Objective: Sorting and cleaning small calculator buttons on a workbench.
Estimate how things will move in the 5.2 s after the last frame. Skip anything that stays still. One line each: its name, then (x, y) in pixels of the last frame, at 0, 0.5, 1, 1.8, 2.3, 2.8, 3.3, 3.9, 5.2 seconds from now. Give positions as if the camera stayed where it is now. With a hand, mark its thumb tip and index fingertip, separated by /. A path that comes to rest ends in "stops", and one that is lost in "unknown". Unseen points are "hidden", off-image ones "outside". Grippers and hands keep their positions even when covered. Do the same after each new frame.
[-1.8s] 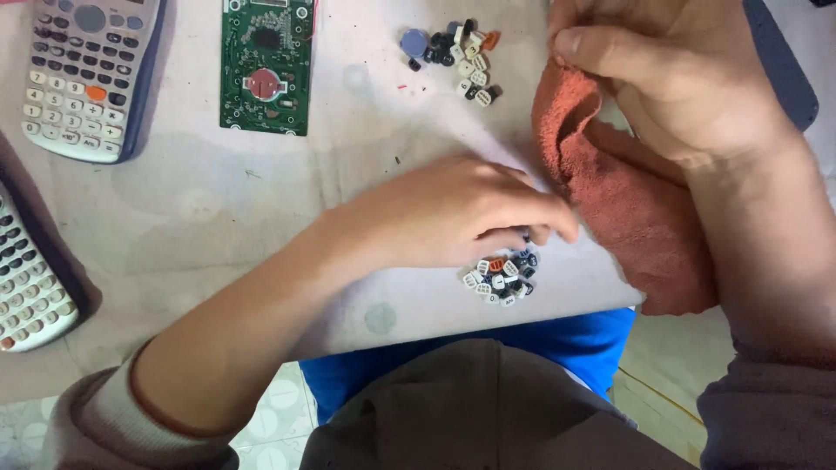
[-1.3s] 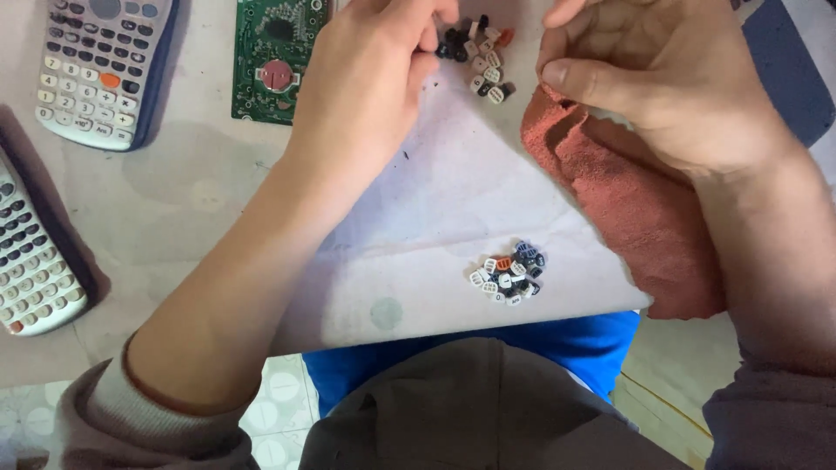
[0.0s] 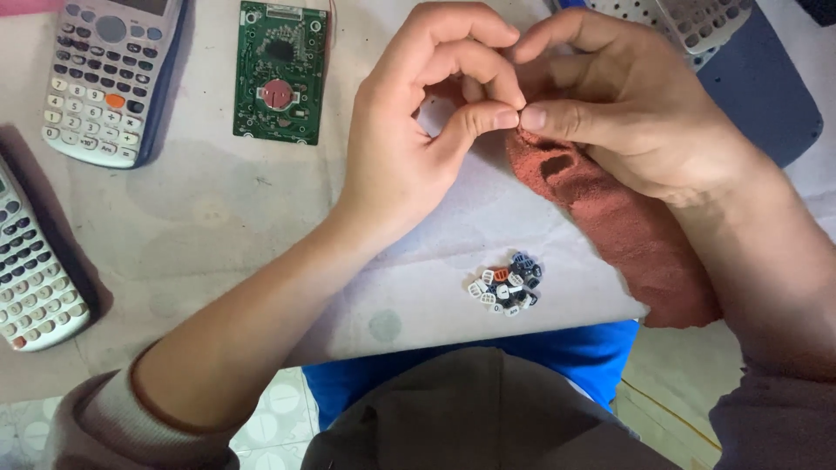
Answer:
small black calculator button: (520, 115) (521, 112) (518, 109) (517, 116) (530, 233) hidden hidden hidden hidden
left hand: (520, 99)/(506, 43) (514, 94)/(509, 31) (513, 97)/(495, 23) (515, 115)/(514, 41) (526, 232)/(554, 234) (507, 99)/(518, 77) (415, 84)/(456, 20) (506, 109)/(500, 30) (517, 107)/(488, 13)
right hand: (525, 119)/(514, 58) (534, 117)/(537, 55) (529, 109)/(532, 46) (522, 126)/(519, 69) (542, 78)/(543, 85) (543, 88)/(531, 68) (529, 93)/(526, 49) (515, 107)/(524, 59) (527, 113)/(525, 62)

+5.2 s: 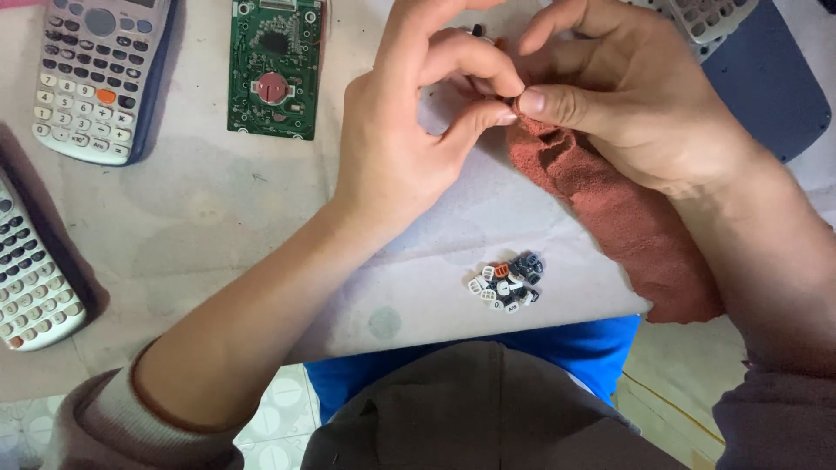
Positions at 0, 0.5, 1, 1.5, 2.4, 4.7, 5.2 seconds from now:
small black calculator button: (515, 103) (512, 101) (514, 103) (515, 106) (516, 102) (494, 94) (494, 94)
left hand: (517, 99)/(486, 1) (512, 96)/(476, 1) (516, 103)/(489, 5) (516, 97)/outside (508, 99)/(496, 9) (481, 98)/(500, 52) (481, 97)/(498, 58)

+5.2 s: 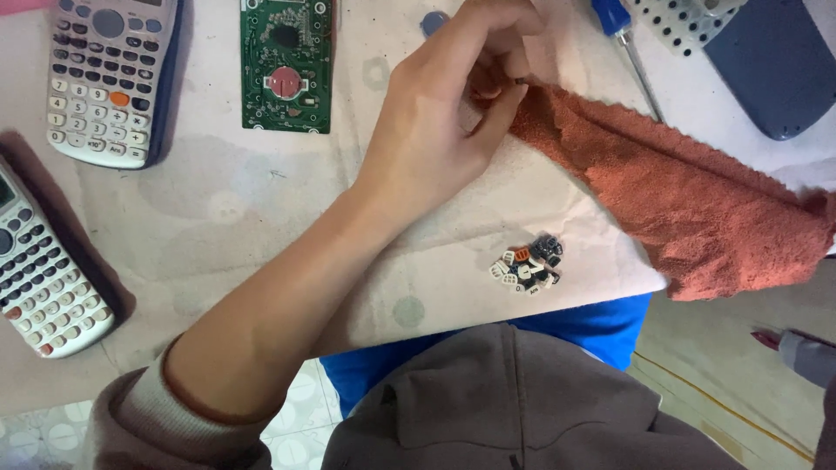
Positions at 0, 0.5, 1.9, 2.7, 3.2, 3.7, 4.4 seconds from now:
red-orange cloth: (682, 196) (682, 196) (640, 193) (647, 194) stops
small black calculator button: (521, 81) (500, 53) (521, 81) (524, 81) (517, 74) (518, 67) (533, 87)
left hand: (505, 84)/(530, 44) (498, 57)/(499, 51) (526, 82)/(514, 73) (538, 91)/(515, 66) (528, 76)/(507, 62) (531, 71)/(508, 53) (541, 84)/(515, 50)

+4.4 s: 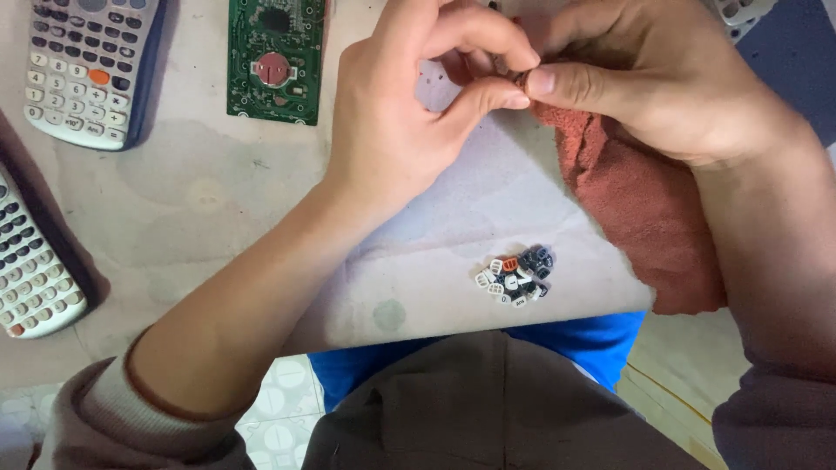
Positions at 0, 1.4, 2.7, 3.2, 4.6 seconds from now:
left hand: (531, 78)/(502, 38) (482, 76)/(496, 70) (530, 89)/(509, 47) (542, 86)/(523, 49) (542, 81)/(524, 74)
right hand: (530, 88)/(520, 82) (569, 26)/(590, 13) (533, 94)/(511, 66) (531, 76)/(534, 54) (542, 88)/(516, 52)

